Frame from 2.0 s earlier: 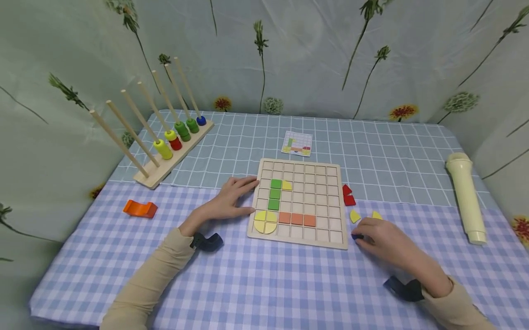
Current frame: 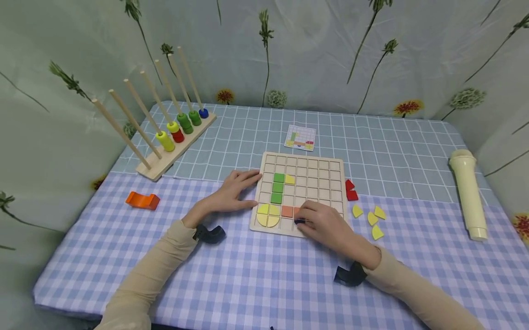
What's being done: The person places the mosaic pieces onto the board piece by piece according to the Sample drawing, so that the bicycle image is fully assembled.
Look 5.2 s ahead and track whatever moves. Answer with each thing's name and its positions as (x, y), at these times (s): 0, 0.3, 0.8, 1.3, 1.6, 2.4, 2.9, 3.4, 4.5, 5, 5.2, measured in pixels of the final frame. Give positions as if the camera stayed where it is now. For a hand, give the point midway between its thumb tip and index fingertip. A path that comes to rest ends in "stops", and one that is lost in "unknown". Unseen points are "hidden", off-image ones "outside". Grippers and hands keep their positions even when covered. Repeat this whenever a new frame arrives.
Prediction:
red quarter-circle tile: (350, 185) (350, 185) (350, 185) (349, 185) (350, 187) (353, 187) (354, 185) (341, 194) (325, 205) stops
right hand: (295, 222) (314, 205) (341, 190) (349, 184) (351, 186) (355, 188) (356, 187) (341, 197) (324, 207) (332, 202) (342, 196)

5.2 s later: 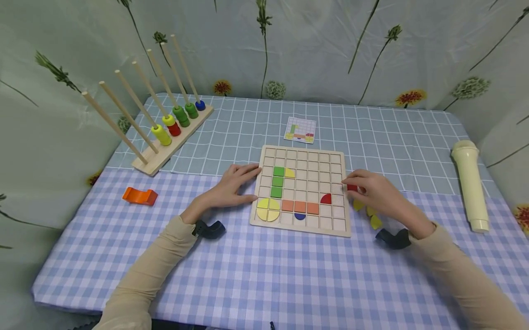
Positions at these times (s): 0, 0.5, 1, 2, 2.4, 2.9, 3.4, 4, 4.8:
red square tile: (352, 188) (352, 190) (352, 189) (351, 194) (345, 198) (340, 199) stops
right hand: (343, 189) (353, 186) (352, 188) (351, 196) (344, 201) (339, 201) (336, 200) (352, 200) (357, 207)

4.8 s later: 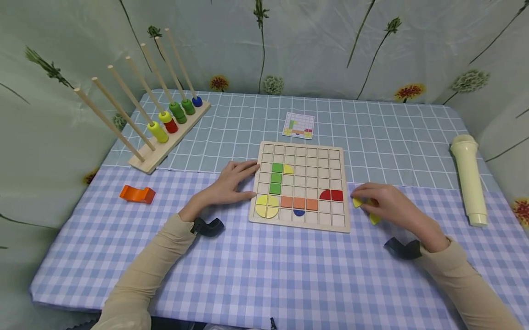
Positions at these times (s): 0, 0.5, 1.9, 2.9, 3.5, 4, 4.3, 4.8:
yellow quarter-circle tile: (356, 202) (358, 200) (330, 205) (326, 207) stops
right hand: (356, 203) (358, 204) (330, 208) (324, 211) (337, 211) (361, 207) (373, 203) (380, 201)

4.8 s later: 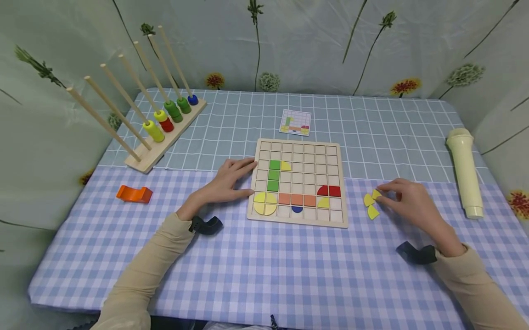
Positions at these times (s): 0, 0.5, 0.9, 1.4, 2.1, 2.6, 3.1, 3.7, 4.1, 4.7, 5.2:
yellow quarter-circle tile: (376, 194) (377, 194) (376, 195) (372, 195) (348, 201) (338, 202) stops
yellow quarter-circle tile: (369, 200) (369, 200) (369, 200) (369, 200) (369, 200) hidden hidden hidden (364, 201) (360, 200) (357, 201)
right hand: (378, 196) (375, 196) (376, 197) (374, 195) (349, 202) (339, 201) (336, 204) (354, 199) (367, 199) (362, 202) (354, 204)

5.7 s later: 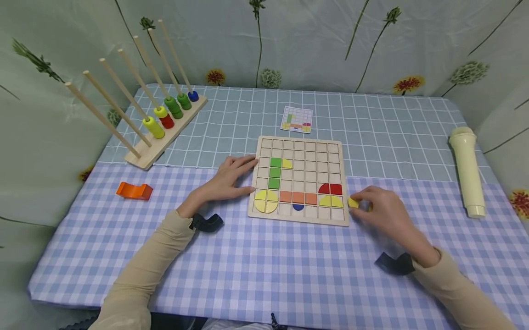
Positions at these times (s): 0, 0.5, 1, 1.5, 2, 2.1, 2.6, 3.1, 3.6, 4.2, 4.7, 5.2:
yellow quarter-circle tile: (353, 203) (339, 210) (329, 214) stops
yellow quarter-circle tile: (374, 211) (374, 211) (374, 211) (374, 211) (374, 211) (374, 211) (374, 211) (374, 211) (375, 209) (360, 211) (344, 216) (338, 217)
right hand: (350, 206) (336, 214) (325, 216) (322, 215) (322, 215) (322, 215) (345, 210) (365, 210) (372, 214) (359, 213) (343, 219) (340, 220)

